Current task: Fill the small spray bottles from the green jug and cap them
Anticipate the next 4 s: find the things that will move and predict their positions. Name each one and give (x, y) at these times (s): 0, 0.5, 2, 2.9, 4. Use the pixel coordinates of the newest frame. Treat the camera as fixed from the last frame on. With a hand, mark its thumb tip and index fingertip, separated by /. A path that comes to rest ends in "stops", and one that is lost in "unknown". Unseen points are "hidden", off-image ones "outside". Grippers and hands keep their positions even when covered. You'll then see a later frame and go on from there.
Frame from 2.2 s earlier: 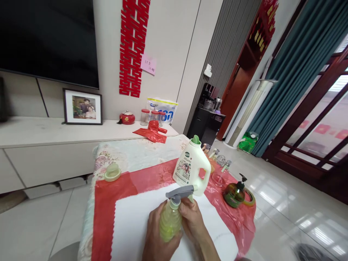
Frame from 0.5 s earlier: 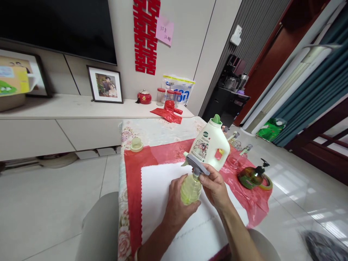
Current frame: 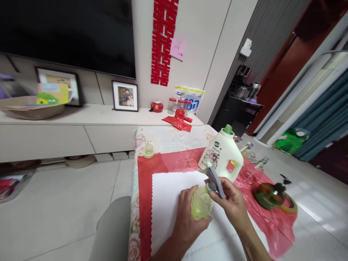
small yellow translucent bottle: (201, 204) (199, 202) (193, 200) (203, 204) (229, 239)
grey trigger spray head: (214, 181) (213, 182) (207, 179) (234, 181) (275, 218)
left hand: (202, 216)/(197, 187) (203, 209)/(195, 188) (200, 207)/(192, 186) (221, 214)/(210, 187) outside/(253, 219)
right hand: (209, 191)/(209, 183) (202, 189)/(206, 184) (206, 192)/(204, 183) (233, 201)/(230, 181) (272, 240)/(255, 209)

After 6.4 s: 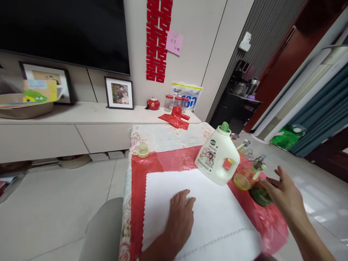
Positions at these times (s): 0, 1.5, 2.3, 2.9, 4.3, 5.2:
left hand: (185, 211)/(195, 201) (187, 209)/(196, 206) (187, 210)/(196, 206) (185, 215)/(193, 209) (218, 148)/(201, 124) (205, 166)/(191, 148)

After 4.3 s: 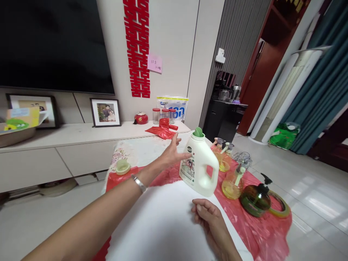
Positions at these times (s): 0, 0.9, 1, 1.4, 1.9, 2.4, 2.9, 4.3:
left hand: (192, 156)/(177, 132) (181, 177)/(170, 159) (180, 186)/(171, 166) (176, 215)/(172, 199) (171, 220)/(174, 214) (169, 222)/(173, 216) (164, 221)/(171, 218) (163, 226)/(164, 201)
right hand: (198, 205)/(194, 203) (211, 202)/(209, 201) (211, 203)/(209, 202) (206, 207)/(204, 205) (195, 214)/(193, 214) (193, 215)/(190, 215) (192, 215)/(189, 214) (191, 214)/(185, 210)

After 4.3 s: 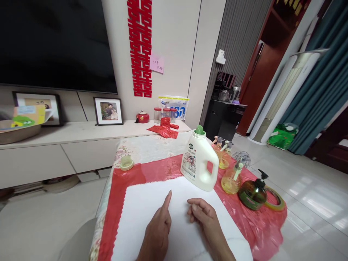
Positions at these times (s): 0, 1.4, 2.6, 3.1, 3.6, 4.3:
left hand: (166, 216)/(167, 194) (162, 216)/(167, 197) (158, 217)/(168, 196) (157, 218)/(168, 195) (160, 219)/(169, 202) (162, 206)/(158, 190)
right hand: (192, 204)/(187, 202) (195, 212)/(199, 191) (196, 214)/(198, 191) (198, 207)/(199, 187) unknown

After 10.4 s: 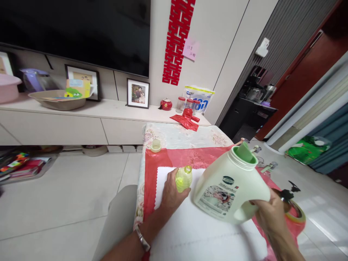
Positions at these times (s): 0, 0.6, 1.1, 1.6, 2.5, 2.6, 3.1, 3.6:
small yellow translucent bottle: (183, 179) (181, 178) (206, 218) (231, 202) (275, 174) (275, 173) (276, 169) (274, 166)
left hand: (186, 188)/(178, 170) (185, 186)/(176, 169) (213, 235)/(199, 191) (223, 227)/(223, 207) (212, 246)/(210, 223) stops
right hand: (248, 198)/(250, 188) (240, 196)/(240, 188) (250, 232)/(252, 199) unknown

